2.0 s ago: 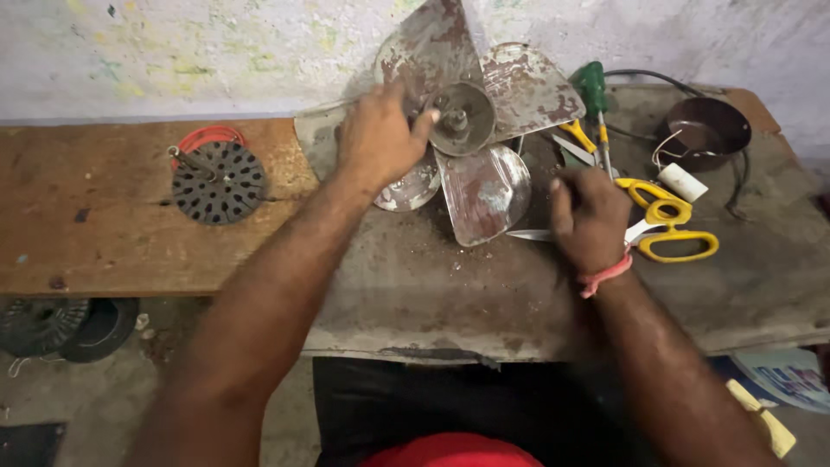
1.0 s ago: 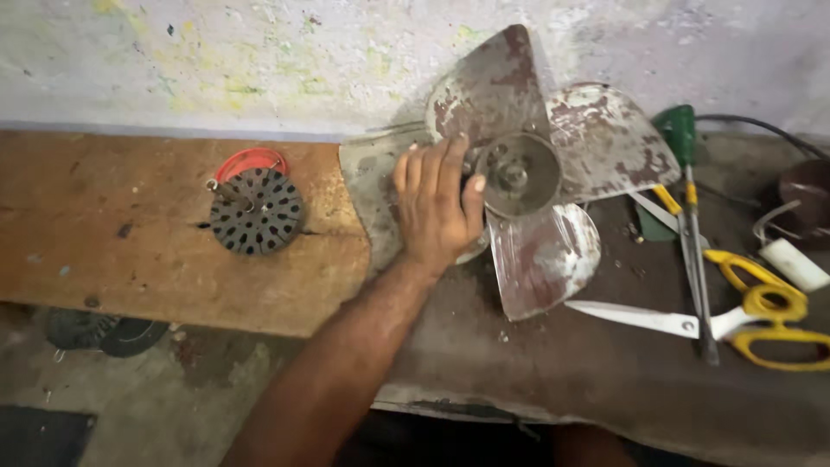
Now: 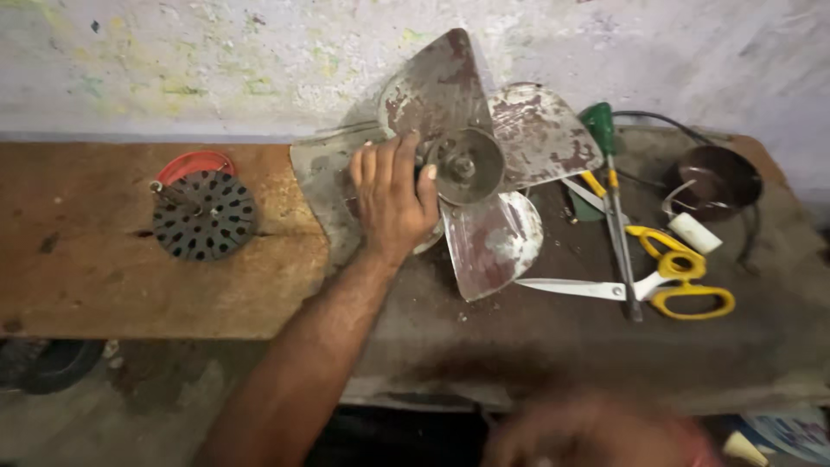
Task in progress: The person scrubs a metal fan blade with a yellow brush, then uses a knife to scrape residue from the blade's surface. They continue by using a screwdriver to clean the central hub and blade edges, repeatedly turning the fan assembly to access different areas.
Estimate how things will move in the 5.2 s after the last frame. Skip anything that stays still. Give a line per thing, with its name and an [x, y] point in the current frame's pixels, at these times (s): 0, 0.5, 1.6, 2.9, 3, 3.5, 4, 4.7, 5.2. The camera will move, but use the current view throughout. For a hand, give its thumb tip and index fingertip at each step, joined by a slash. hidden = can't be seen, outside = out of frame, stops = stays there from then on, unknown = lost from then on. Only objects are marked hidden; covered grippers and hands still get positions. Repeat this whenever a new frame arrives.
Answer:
worn metal fan blade assembly: [463, 166] [463, 166] [484, 159] [487, 173] [497, 186] [497, 164] [501, 167] [490, 167] [495, 172]
large yellow-handled scissors: [629, 291] [629, 291] [662, 286] [616, 265] [618, 258] [627, 214] [625, 231] [604, 250] [613, 246]
green-handled screwdriver: [615, 197] [625, 175] [652, 220] stops
left hand: [432, 166]/[413, 133] [434, 170]/[415, 137] [466, 150]/[433, 147] [516, 89]/[509, 110] [501, 87]/[520, 137] [493, 101]/[465, 117] [494, 108]/[464, 121] [488, 112]/[460, 132] [497, 113]/[471, 123]
right hand: [555, 300]/[555, 277] [625, 205]/[625, 192] [602, 264]/[591, 239] [542, 203]/[547, 206] [543, 199]/[547, 201] [546, 186]/[546, 168] [539, 191]/[549, 191] [528, 220]/[532, 210] [534, 200]/[539, 197]

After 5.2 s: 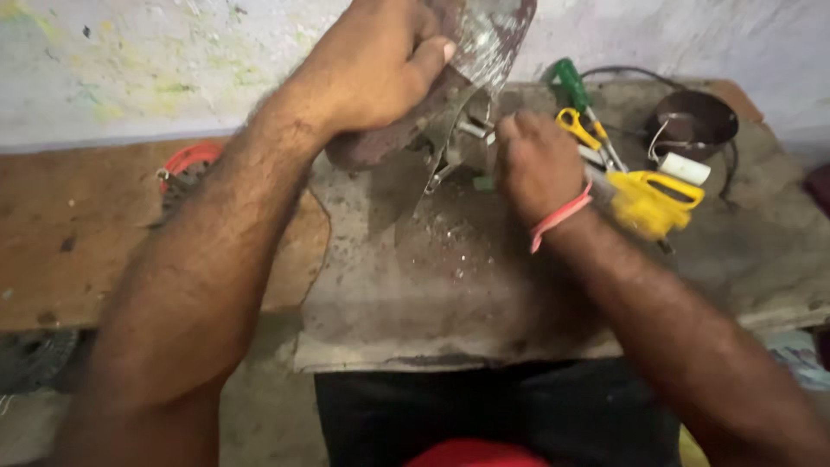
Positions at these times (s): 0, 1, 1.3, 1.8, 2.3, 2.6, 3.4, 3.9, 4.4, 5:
large yellow-handled scissors: [580, 179] [560, 193] [585, 180] [587, 189] [585, 197] [566, 195] [549, 189] [539, 198] [566, 205] [598, 173]
right hand: [503, 145]/[507, 141] [493, 151]/[496, 154] [498, 150]/[503, 148] [513, 146]/[518, 148] [504, 150]/[507, 147] [489, 167]/[497, 171] [472, 165]/[483, 165] [482, 174]/[487, 177] [499, 178]/[504, 169] [516, 152]/[518, 149]

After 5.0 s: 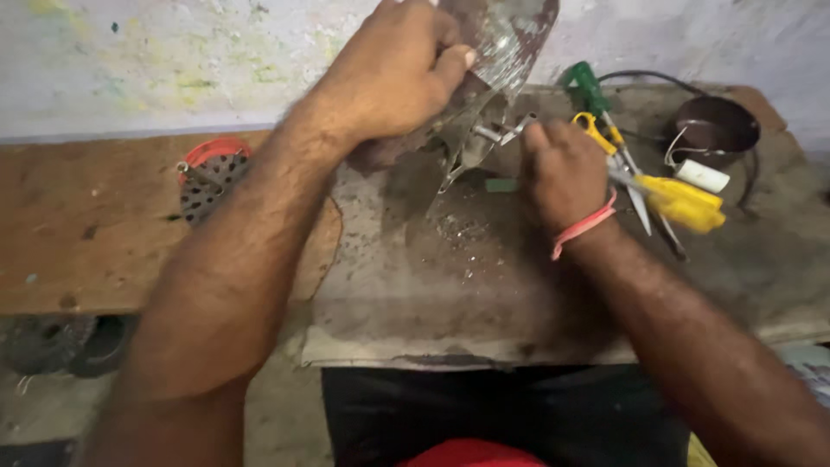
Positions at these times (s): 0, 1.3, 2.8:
large yellow-handled scissors: [612, 175] [561, 196] [567, 198]
right hand: [529, 153]/[531, 150] [496, 168]/[500, 173] [498, 171]/[508, 174]

